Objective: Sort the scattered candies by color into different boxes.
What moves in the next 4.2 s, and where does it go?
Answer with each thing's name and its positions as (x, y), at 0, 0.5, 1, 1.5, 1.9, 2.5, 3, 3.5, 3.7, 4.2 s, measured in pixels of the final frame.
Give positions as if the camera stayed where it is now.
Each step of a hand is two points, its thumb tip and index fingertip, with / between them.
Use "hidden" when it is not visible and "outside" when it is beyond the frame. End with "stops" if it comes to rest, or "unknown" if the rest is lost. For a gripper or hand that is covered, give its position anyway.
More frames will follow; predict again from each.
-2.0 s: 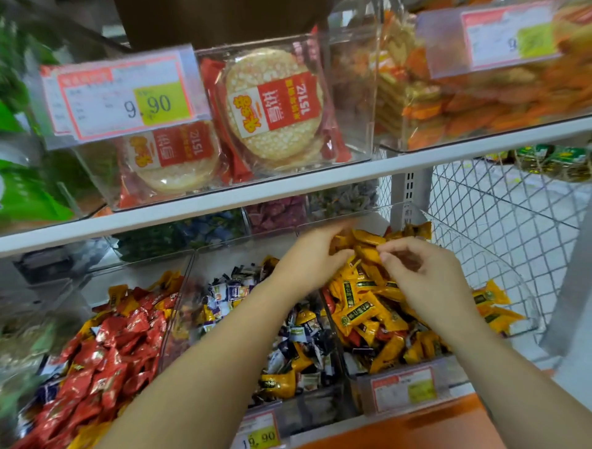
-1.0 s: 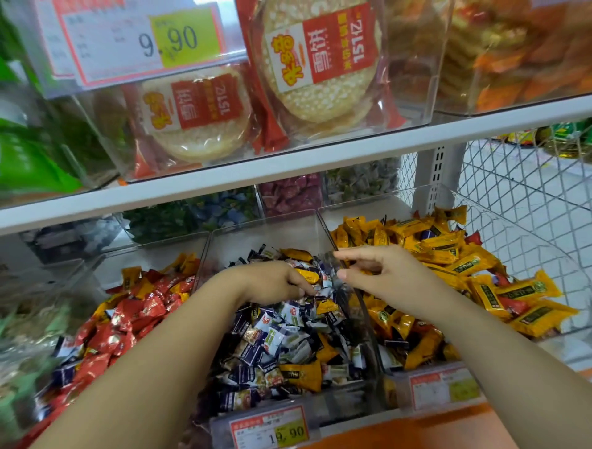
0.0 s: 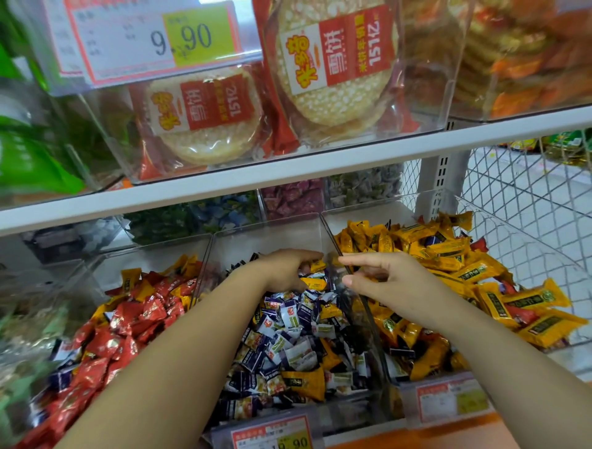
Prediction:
bunch of yellow wrapped candies: (315, 276) (317, 276) (318, 273) (378, 230) (375, 257) hidden hidden hidden hidden hidden
yellow wrapped candy: hidden hidden hidden hidden hidden hidden (260, 296) (261, 298) (262, 298) (295, 268)
left hand: (305, 287)/(323, 252) (303, 286)/(330, 258) (313, 278)/(325, 259) (379, 243)/(385, 224) (366, 243)/(375, 231) (199, 291)/(206, 271) (199, 292)/(210, 271) stops
right hand: (341, 277)/(332, 253) (341, 276)/(332, 251) (341, 277)/(330, 253) (420, 236)/(412, 231) (403, 251)/(391, 244) (262, 283)/(256, 270) (272, 312)/(263, 297) (256, 330)/(247, 300) (256, 324)/(252, 286) (299, 268)/(296, 262)

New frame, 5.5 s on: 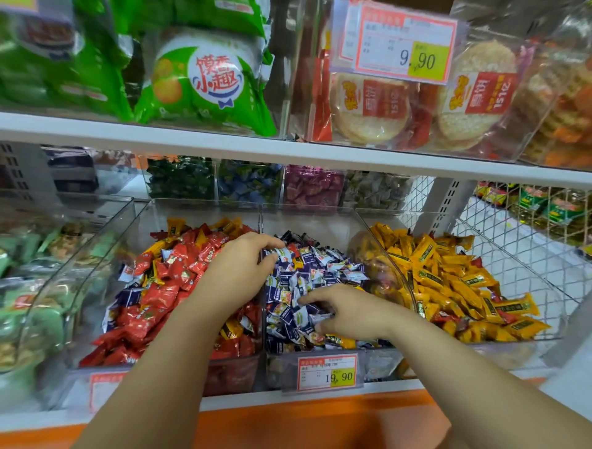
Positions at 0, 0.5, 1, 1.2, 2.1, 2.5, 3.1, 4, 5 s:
yellow wrapped candy: (340, 338) (340, 338) (346, 334) (342, 334) (348, 305) (349, 298) (385, 258) (431, 277) (431, 277)
yellow wrapped candy: (375, 320) (375, 320) (375, 320) (375, 320) (375, 320) (375, 320) (375, 320) (375, 320) (379, 234)
left hand: (276, 247)/(285, 235) (282, 252)/(292, 239) (355, 326)/(359, 319) (348, 326)/(345, 329) (348, 280)/(362, 269) (345, 281)/(361, 285) (363, 238)/(379, 228) (375, 253)/(383, 254) (384, 242)/(384, 242)
right hand: (312, 322)/(294, 295) (384, 273)/(371, 258) (392, 279)/(381, 266) (393, 278)/(381, 265) (397, 285)/(387, 268) (399, 285)/(387, 267) (426, 266)/(417, 254) (439, 268)/(430, 261) (442, 262)/(434, 251)

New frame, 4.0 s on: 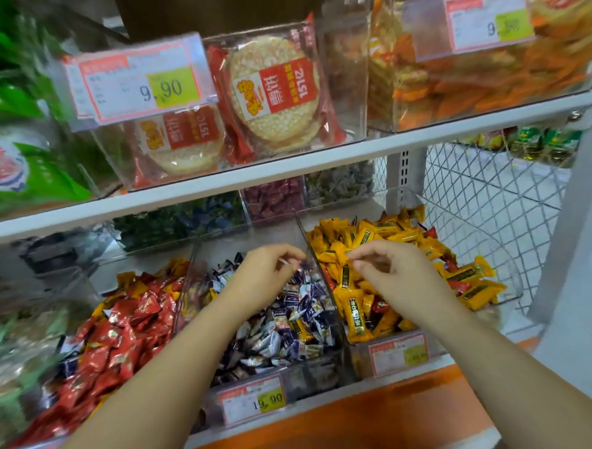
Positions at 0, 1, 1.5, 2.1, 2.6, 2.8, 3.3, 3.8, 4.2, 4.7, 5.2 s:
yellow wrapped candy: (302, 331) (283, 243) (350, 235) hidden hidden hidden hidden hidden hidden hidden hidden
left hand: (297, 258)/(308, 256) (293, 248)/(294, 247) (343, 234)/(353, 216) (178, 267)/(187, 257) (178, 289)/(189, 274) (178, 290)/(191, 275) stops
right hand: (354, 260)/(344, 254) (354, 253)/(346, 243) (385, 243)/(377, 236) (248, 278)/(239, 272) (228, 297)/(238, 268) (244, 309)/(260, 289) (218, 329)/(214, 295) (250, 334)/(247, 316) (228, 335)/(236, 329) (240, 312)/(238, 302) (239, 329)/(234, 318)

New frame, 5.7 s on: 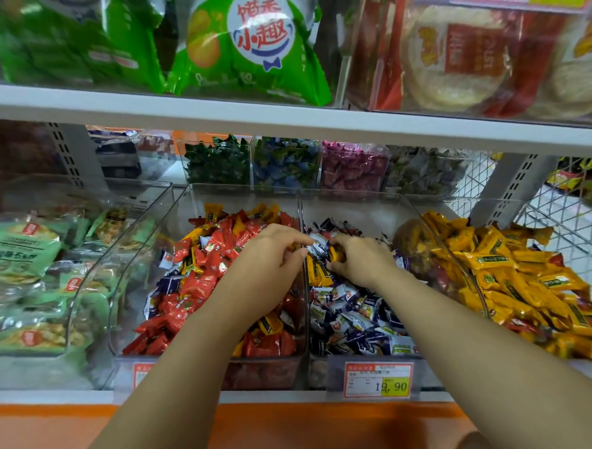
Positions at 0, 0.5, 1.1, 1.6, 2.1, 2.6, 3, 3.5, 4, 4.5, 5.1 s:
yellow wrapped candy: (335, 254) (383, 250) (490, 243) hidden hidden hidden hidden hidden hidden hidden hidden
bunch of yellow wrapped candies: (317, 272) (317, 272) (317, 272) (317, 272) (312, 263) (334, 248) (481, 224) (482, 244) hidden hidden hidden
left hand: (304, 242)/(317, 232) (321, 240)/(329, 229) (323, 240)/(330, 228) (308, 241)/(318, 225) (308, 238)/(318, 223) (309, 236)/(321, 223) (340, 243)/(352, 231) (345, 238)/(354, 226) (309, 230)/(321, 215) (303, 227)/(316, 209) (306, 228)/(318, 209)
right hand: (327, 261)/(331, 238) (380, 247)/(380, 240) (491, 262)/(487, 238) (332, 263)/(316, 251) (303, 272)/(308, 245) (330, 256)/(326, 231) (476, 238)/(489, 202) (507, 260)/(496, 240) (357, 241)/(347, 226) (310, 248)/(308, 236) (335, 265)/(328, 263)

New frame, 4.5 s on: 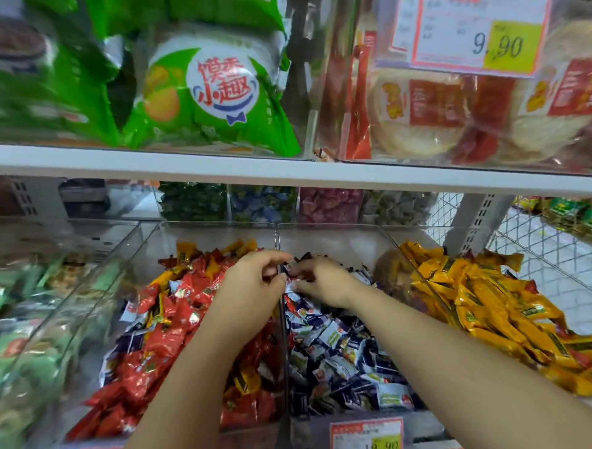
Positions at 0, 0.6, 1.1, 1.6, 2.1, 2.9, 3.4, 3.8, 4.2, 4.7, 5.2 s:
red wrapped candy: (309, 287) (309, 287) (295, 288) (307, 290) (240, 260) hidden hidden hidden hidden hidden hidden
red wrapped candy: hidden (298, 304) (298, 304) (298, 304) (296, 301) (294, 298) (290, 235) hidden hidden hidden hidden
red wrapped candy: hidden hidden hidden hidden hidden hidden hidden hidden (321, 274) (327, 276) (259, 242)
left hand: (281, 267)/(294, 248) (284, 269)/(296, 248) (282, 269)/(294, 247) (284, 271)/(296, 248) (206, 266)/(223, 250) (262, 274)/(275, 254) (226, 260)/(239, 247) (236, 265)/(250, 252) (273, 267)/(287, 252) (275, 270)/(287, 255) (224, 252)/(237, 242)
right hand: (290, 285)/(288, 272) (317, 304)/(309, 302) (295, 301)/(285, 267) (309, 298)/(302, 279) (251, 264)/(244, 260) (285, 313)/(284, 294) (284, 234)/(286, 229) (320, 243)/(303, 231) (321, 280)/(314, 256) (324, 278)/(325, 273) (261, 241)/(253, 219)

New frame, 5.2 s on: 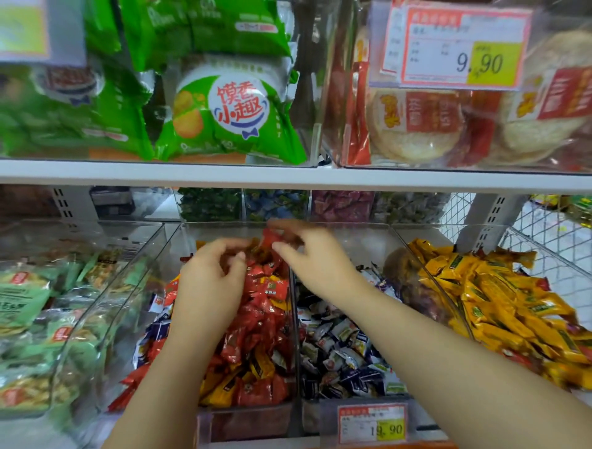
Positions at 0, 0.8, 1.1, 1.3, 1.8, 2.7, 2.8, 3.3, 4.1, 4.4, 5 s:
red wrapped candy: hidden hidden hidden (314, 283) (281, 291) hidden hidden hidden hidden hidden hidden
left hand: (239, 249)/(252, 240) (289, 283)/(305, 270) (288, 281)/(303, 268) (270, 268)/(286, 256) (268, 269)/(284, 261) (395, 331)/(394, 326) (380, 340)/(384, 337) (373, 292)/(376, 283) (391, 336)/(397, 329) (388, 272)/(387, 260) (388, 317)/(386, 306)
right hand: (274, 239)/(265, 219) (297, 330)/(296, 323) (308, 316)/(298, 325) (324, 263)/(311, 266) (354, 251)/(344, 241) (449, 309)/(433, 289) (450, 308)/(434, 288) (449, 310)/(434, 288) (450, 312)/(437, 292) (447, 308)/(436, 292) (455, 313)/(440, 293)

